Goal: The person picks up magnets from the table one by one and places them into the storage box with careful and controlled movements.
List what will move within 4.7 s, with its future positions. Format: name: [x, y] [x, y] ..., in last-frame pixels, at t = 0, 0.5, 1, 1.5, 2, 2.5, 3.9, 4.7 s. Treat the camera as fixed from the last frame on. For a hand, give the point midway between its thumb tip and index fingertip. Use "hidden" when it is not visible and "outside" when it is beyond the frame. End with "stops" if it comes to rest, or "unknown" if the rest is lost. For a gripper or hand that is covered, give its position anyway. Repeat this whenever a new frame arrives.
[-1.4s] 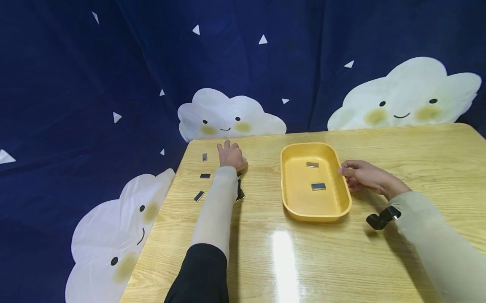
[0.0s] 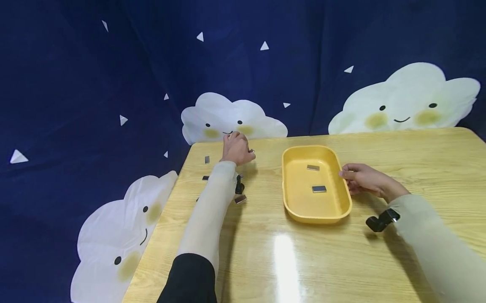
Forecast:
small rectangular metal magnet: [251, 151] [259, 149] [268, 147] [270, 147] [273, 149] [283, 148] [312, 158] [316, 159]
left hand: [249, 156] [257, 153] [265, 150] [267, 151] [269, 154] [281, 151] [308, 162] [313, 163]

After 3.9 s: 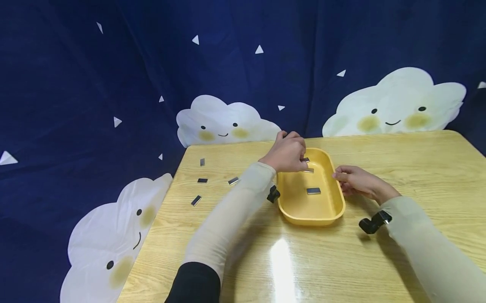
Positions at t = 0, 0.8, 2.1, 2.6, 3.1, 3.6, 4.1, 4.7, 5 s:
small rectangular metal magnet: [306, 160] [310, 161] [309, 168] [309, 171] [306, 185] stops
left hand: [302, 164] [307, 165] [308, 169] [306, 172] [304, 177] [302, 181] [302, 179] [301, 172] [298, 167]

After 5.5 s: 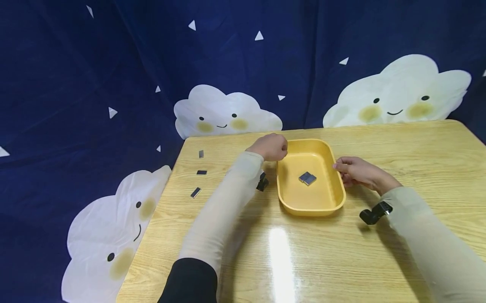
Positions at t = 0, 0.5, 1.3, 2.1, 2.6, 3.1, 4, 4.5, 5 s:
small rectangular metal magnet: [234, 172] [234, 172] [234, 172] [234, 172] [234, 172] [234, 172] [237, 170] [236, 170] [246, 164]
left hand: [281, 151] [259, 151] [232, 157] [227, 161] [230, 168] [233, 172] [234, 173] [234, 174] [245, 168]

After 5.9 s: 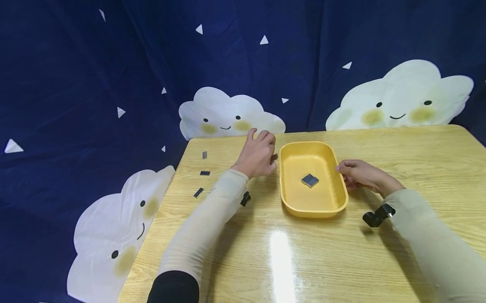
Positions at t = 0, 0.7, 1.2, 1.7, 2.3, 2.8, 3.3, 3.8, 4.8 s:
small rectangular metal magnet: [275, 157] [292, 161] [295, 162] [300, 161] [308, 163] [308, 173] [305, 174] stops
left hand: [272, 157] [290, 159] [294, 158] [301, 159] [306, 159] [305, 166] stops

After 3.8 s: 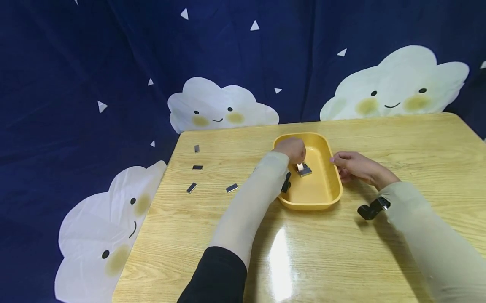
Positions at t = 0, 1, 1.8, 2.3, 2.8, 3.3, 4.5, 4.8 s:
left hand: [299, 158] [299, 159] [299, 151] [267, 146] [231, 143] [216, 151] [231, 188] [230, 188]

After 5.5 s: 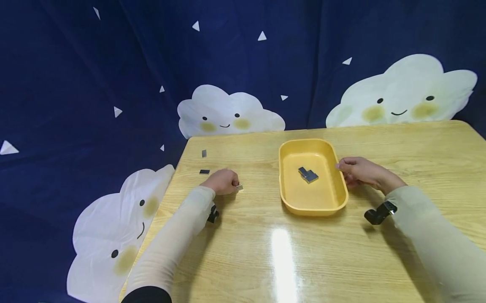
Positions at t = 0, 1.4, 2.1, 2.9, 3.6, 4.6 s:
small rectangular metal magnet: [239, 188] [242, 175] [248, 164] [264, 152] [288, 146] [307, 163]
left hand: [238, 190] [241, 177] [248, 167] [263, 153] [286, 149] [305, 164]

